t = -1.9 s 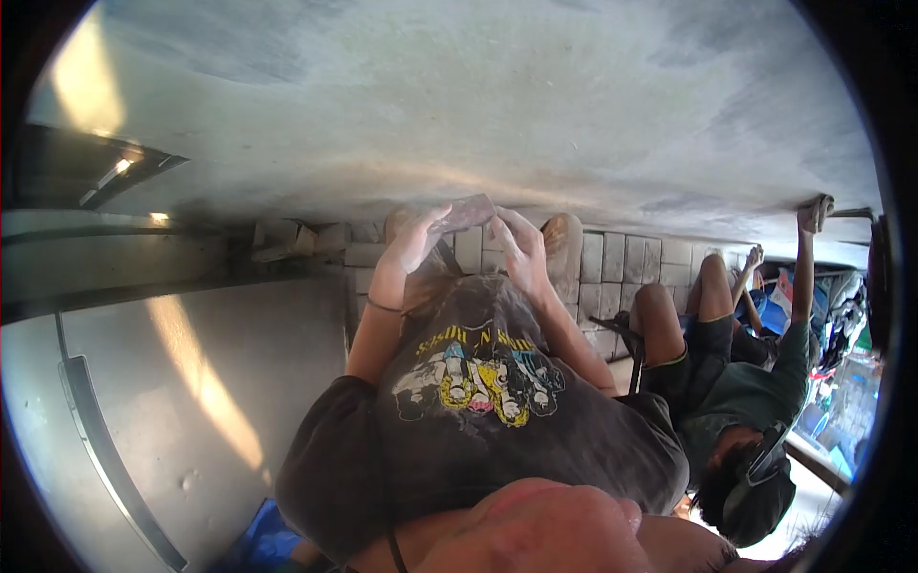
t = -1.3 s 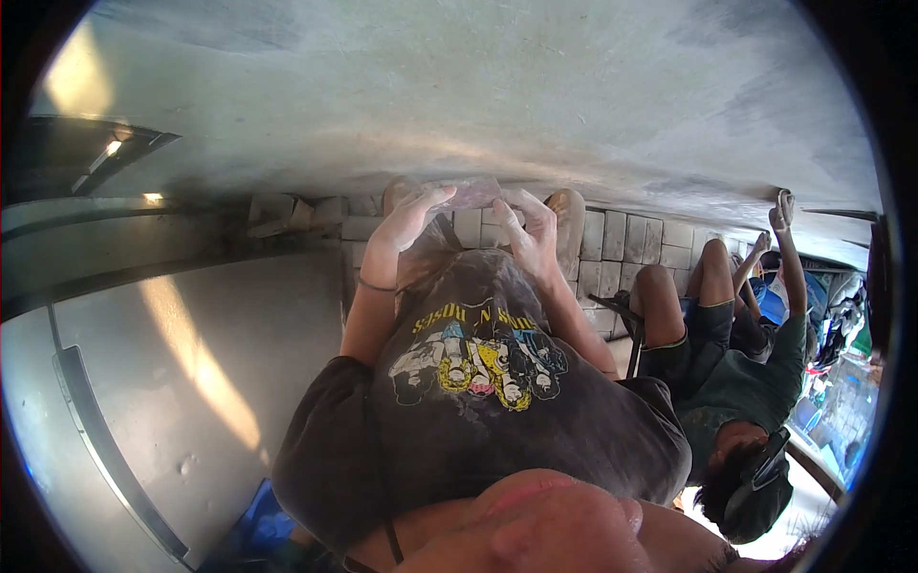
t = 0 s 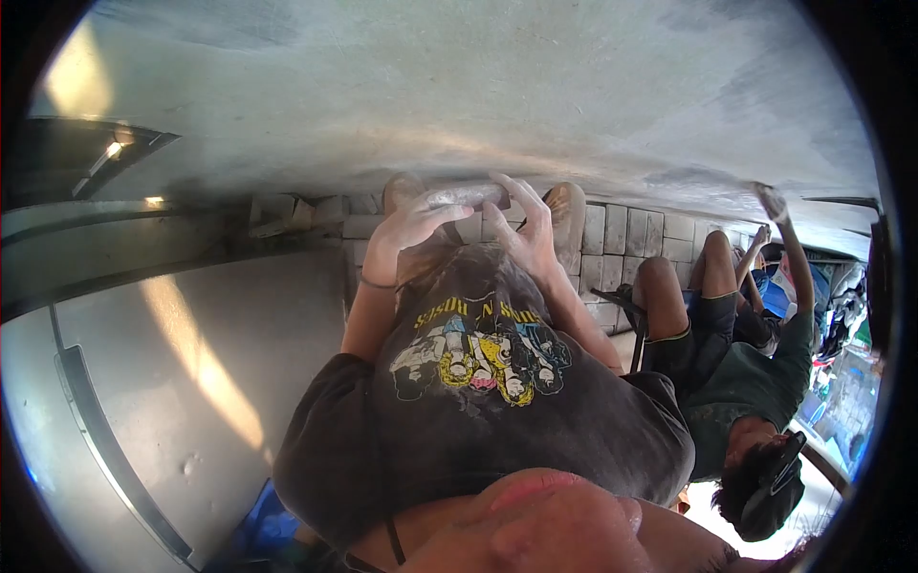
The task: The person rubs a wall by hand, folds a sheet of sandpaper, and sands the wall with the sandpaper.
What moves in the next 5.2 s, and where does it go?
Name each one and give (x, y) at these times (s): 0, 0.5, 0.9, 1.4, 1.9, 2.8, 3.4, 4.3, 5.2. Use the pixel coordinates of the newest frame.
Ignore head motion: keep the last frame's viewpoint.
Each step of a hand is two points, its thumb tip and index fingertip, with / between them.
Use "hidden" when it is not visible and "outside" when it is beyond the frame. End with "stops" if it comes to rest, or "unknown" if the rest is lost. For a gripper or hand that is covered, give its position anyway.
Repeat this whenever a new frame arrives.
folded sheet of sandpaper: (468, 195) (462, 200) (464, 203) (304, 140) (193, 53) (196, 17) (279, 17) outside (135, 5)
left hand: (471, 210)/(484, 200) (464, 215)/(480, 205) (464, 217)/(478, 206) (345, 128)/(330, 98) (240, 10)/(162, 53) outside/(160, 23) outside/(211, 7) outside unknown
right hand: (487, 210)/(496, 177) (485, 213)/(489, 181) (497, 216)/(488, 186) (510, 228)/(494, 203) (521, 230)/(512, 216) (513, 226)/(495, 205) (568, 194)/(537, 182) (557, 191)/(524, 182) (550, 191)/(516, 187)

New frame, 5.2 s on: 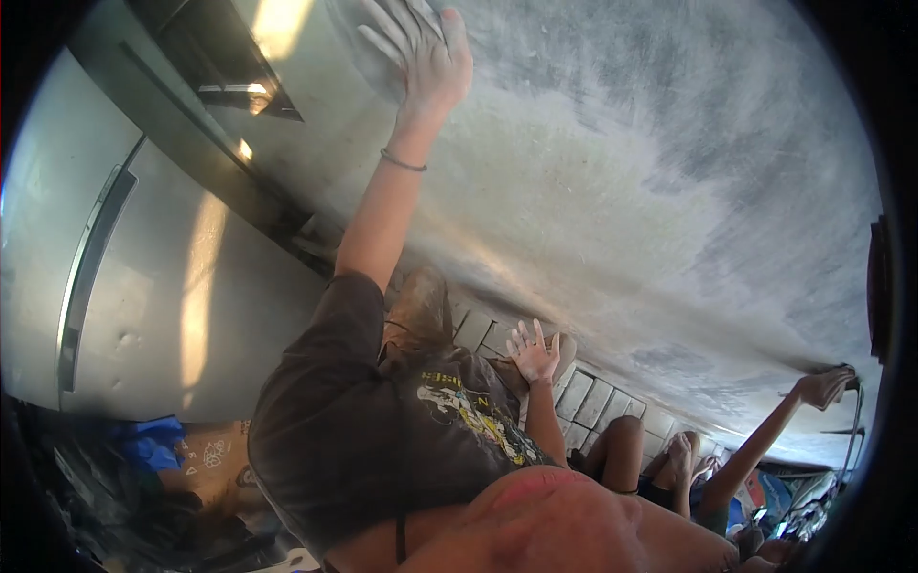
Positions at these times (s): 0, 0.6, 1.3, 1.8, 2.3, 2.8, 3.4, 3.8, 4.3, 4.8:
folded sheet of sandpaper: (425, 16) (445, 78) (444, 82) (430, 86) (450, 103) (461, 106) (410, 66) (419, 77) (421, 86) (483, 96)
left hand: (459, 27)/outside (484, 89)/(424, 53) (480, 90)/(421, 57) (464, 88)/(405, 60) (478, 102)/(423, 71) (484, 108)/(435, 73) (451, 67)/(394, 49) (452, 77)/(398, 59) (452, 87)/(400, 62) (513, 107)/(462, 63)

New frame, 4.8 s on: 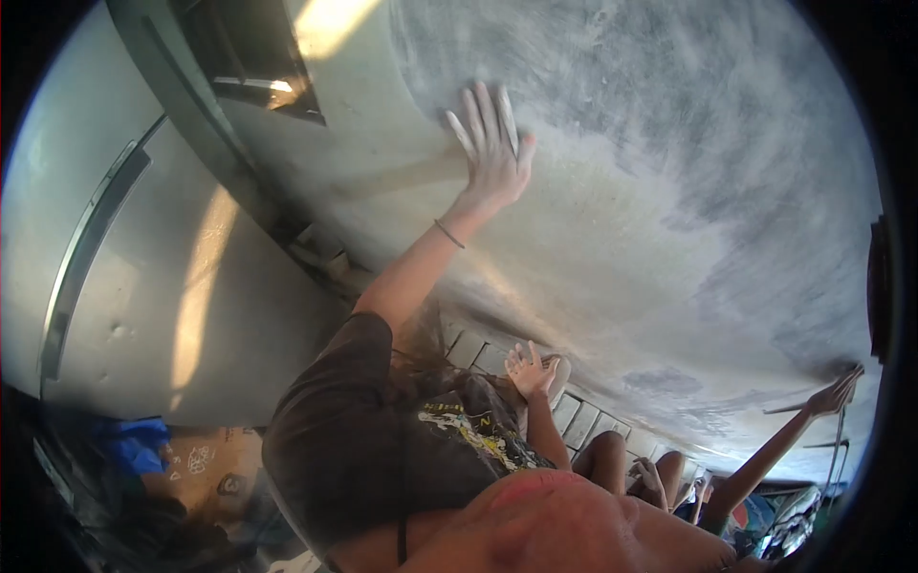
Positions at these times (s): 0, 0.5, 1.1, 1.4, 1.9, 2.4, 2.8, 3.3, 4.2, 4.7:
folded sheet of sandpaper: (506, 122) (539, 109) (537, 71) (509, 135) (497, 131) (518, 145) (526, 95) (512, 236) (478, 320) (498, 322)
left hand: (534, 135)/(490, 88) (570, 137)/(525, 76) (577, 107)/(513, 42) (538, 147)/(487, 97) (527, 141)/(478, 97) (548, 164)/(497, 113) (557, 101)/(508, 39) (524, 253)/(512, 209) (469, 306)/(490, 313) (486, 306)/(509, 312)
right hand: (560, 357)/(530, 341) (565, 364)/(538, 344) (561, 360)/(532, 341) (562, 354)/(532, 336) (563, 355)/(533, 337) (561, 356)/(531, 338) (560, 356)/(531, 339) (555, 361)/(529, 345) (494, 327)/(488, 314) (475, 318)/(493, 307)

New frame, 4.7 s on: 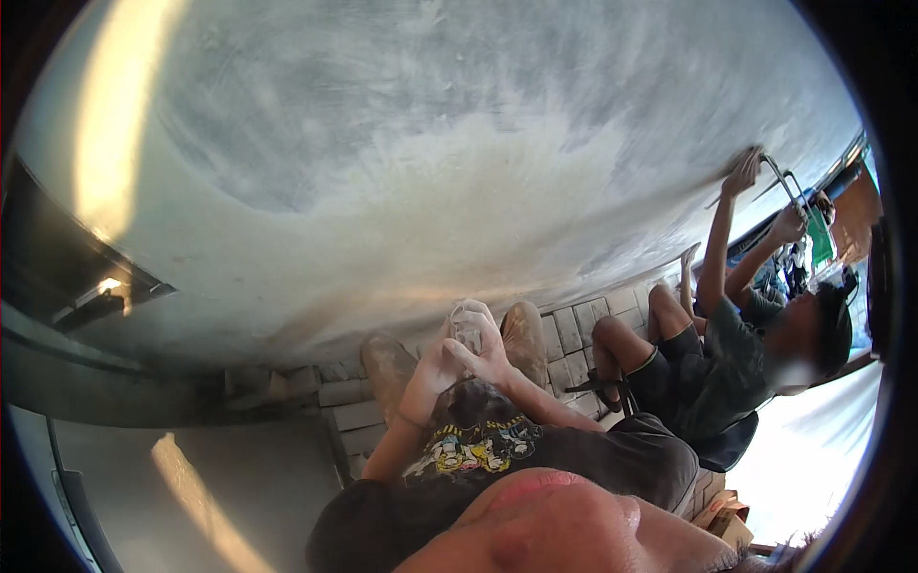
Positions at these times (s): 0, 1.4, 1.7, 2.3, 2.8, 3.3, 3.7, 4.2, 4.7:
folded sheet of sandpaper: (466, 327) hidden hidden hidden hidden hidden hidden hidden (561, 76)
left hand: (444, 324)/(464, 311) (460, 339)/(432, 316) (463, 344)/(432, 319) (462, 354)/(444, 319) (418, 332)/(401, 308) (259, 216)/(220, 193) (258, 222)/(220, 197) (261, 220)/(219, 198) (407, 321)/(403, 301)
right hand: (450, 341)/(454, 319) (445, 350)/(446, 310) (453, 350)/(460, 311) (464, 340)/(473, 309) (513, 165)/(559, 130) (499, 137)/(552, 111) (515, 121)/(570, 94) (485, 130)/(552, 99) (493, 103)/(566, 69)

